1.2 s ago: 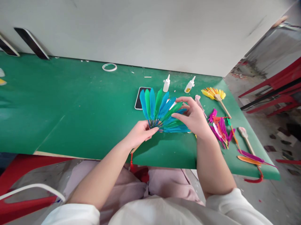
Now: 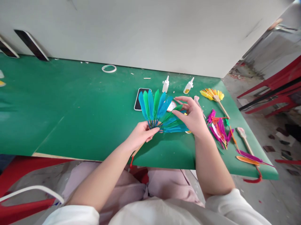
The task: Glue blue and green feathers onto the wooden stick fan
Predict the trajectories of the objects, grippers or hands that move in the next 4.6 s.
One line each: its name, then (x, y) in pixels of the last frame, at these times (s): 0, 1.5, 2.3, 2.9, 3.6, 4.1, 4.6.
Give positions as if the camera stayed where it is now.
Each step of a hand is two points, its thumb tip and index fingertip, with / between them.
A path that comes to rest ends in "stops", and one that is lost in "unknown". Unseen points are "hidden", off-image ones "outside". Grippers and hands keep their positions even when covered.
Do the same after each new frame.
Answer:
blue and green feather fan with wooden handle and red tassel: (156, 119) (147, 112) (150, 113) (147, 111) (150, 118) stops
left hand: (160, 128)/(161, 125) (152, 118)/(153, 116) (155, 121)/(157, 116) (124, 106)/(135, 104) (142, 123)/(140, 123) (144, 125)/(142, 124) (142, 119)/(140, 121)
right hand: (174, 111)/(175, 99) (183, 103)/(191, 94) (154, 119)/(151, 117) (151, 121)/(149, 116) (153, 124)/(162, 127) (153, 124)/(163, 127) (153, 126)/(154, 127)

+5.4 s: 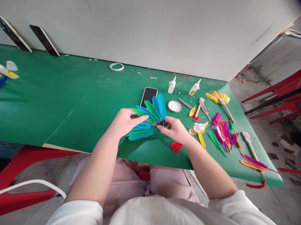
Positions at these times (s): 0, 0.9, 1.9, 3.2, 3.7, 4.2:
blue and green feather fan with wooden handle and red tassel: (154, 120) (153, 121) (151, 120) (154, 119) (191, 98) (190, 99)
left hand: (149, 117)/(147, 118) (150, 115)/(148, 114) (148, 114)/(145, 116) (147, 113)/(145, 111) unknown
right hand: (158, 126)/(156, 125) (157, 126)/(155, 125) (158, 126)/(159, 128) (161, 125)/(159, 124) (192, 106)/(192, 104) (192, 106)/(192, 104)

